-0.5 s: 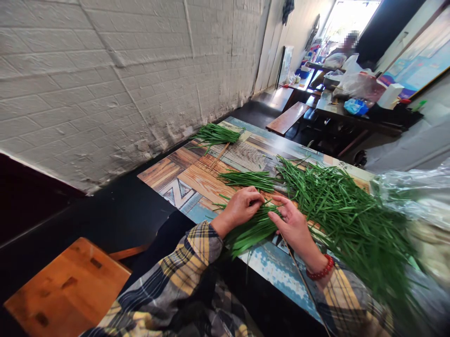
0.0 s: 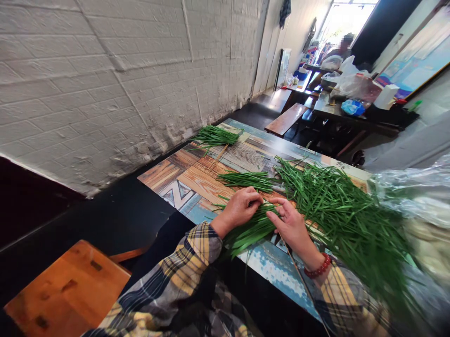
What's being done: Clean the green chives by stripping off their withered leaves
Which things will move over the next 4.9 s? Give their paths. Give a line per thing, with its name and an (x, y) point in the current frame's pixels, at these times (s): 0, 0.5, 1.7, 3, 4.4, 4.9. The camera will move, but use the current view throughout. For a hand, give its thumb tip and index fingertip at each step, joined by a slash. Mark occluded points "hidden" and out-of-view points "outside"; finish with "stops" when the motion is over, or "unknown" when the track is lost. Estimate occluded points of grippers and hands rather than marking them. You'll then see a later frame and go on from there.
skewered bunch of green chives: (252, 231) (250, 230) (190, 193) (149, 208) (170, 224) (199, 250)
thin bamboo skewer: (295, 263) (298, 266) hidden hidden (206, 217) (242, 297)
left hand: (259, 202)/(264, 207) (265, 207)/(267, 204) (179, 163)/(193, 156) (141, 182)/(158, 172) (176, 215)/(192, 211) (213, 251)/(220, 243)
right hand: (267, 212)/(269, 203) (269, 211)/(268, 203) (240, 185)/(230, 183) (185, 189)/(190, 187) (219, 218)/(221, 201) (222, 221)/(224, 218)

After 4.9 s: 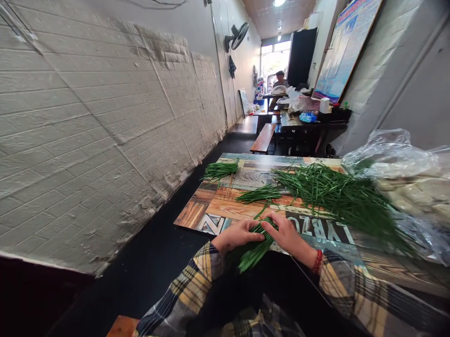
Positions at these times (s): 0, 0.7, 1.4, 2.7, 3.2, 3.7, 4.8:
skewered bunch of green chives: (256, 248) (266, 227) (274, 225) (278, 222) stops
thin bamboo skewer: (298, 266) (307, 239) (313, 237) (312, 232) stops
left hand: (267, 241)/(267, 239) (245, 194)/(245, 196) (269, 194)/(269, 199) (272, 195)/(275, 197) (278, 198)/(281, 201) stops
right hand: (262, 222)/(262, 222) (279, 202)/(279, 208) (282, 201)/(284, 209) (285, 200)/(283, 204) stops

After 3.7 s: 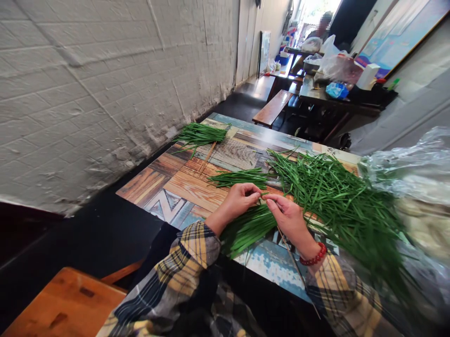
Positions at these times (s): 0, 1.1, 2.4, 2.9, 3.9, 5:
left hand: (261, 195)/(262, 199) (260, 196)/(263, 200) (259, 196)/(262, 200) (260, 196)/(261, 201) (257, 198)/(263, 200) (255, 187)/(257, 189)

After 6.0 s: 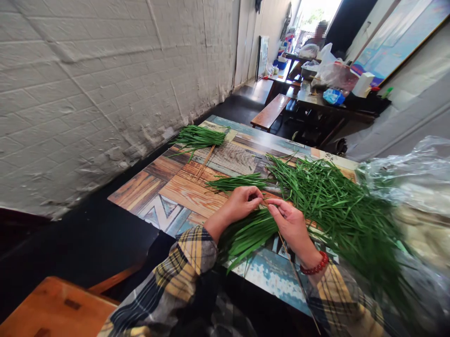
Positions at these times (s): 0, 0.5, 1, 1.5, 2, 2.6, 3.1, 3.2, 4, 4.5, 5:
left hand: (261, 201)/(263, 204) (261, 200)/(263, 203) (261, 200)/(264, 203) (261, 201)/(264, 203) (261, 203)/(263, 205) (255, 192)/(260, 193) (257, 194)/(257, 197) (257, 193)/(257, 197) (258, 194)/(260, 197) (259, 199)/(262, 203) (260, 199)/(263, 204)
right hand: (268, 206)/(264, 203) (268, 207)/(263, 204) (268, 207)/(263, 204) (269, 207)/(268, 194) (269, 207)/(266, 199) (269, 206)/(267, 202) (274, 205)/(267, 203) (272, 206)/(267, 203) (268, 206)/(264, 205) stops

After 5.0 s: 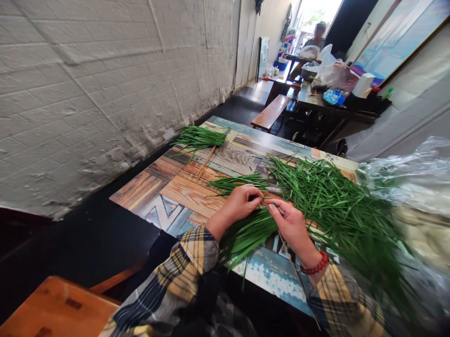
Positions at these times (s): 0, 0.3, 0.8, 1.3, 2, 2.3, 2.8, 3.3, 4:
left hand: (260, 199)/(264, 203) (261, 200)/(264, 205) (256, 192)/(260, 195) (255, 195)/(258, 196) (255, 191)/(256, 195) (256, 190)/(259, 193) (258, 191)/(259, 194) (260, 194)/(262, 199) (260, 201)/(263, 198)

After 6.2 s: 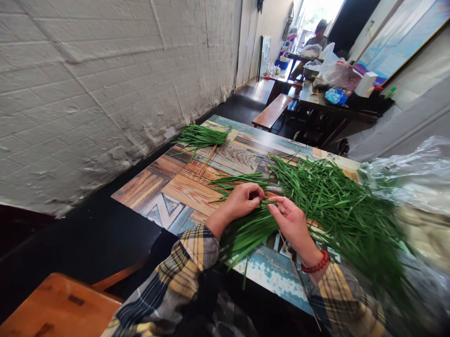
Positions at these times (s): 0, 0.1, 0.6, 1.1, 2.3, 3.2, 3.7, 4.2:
left hand: (259, 200)/(264, 201) (261, 200)/(265, 203) (260, 195)/(262, 199) (260, 199)/(264, 201) (260, 199)/(263, 202) (263, 200)/(267, 206) (252, 182)/(255, 186) (258, 193)/(260, 194)

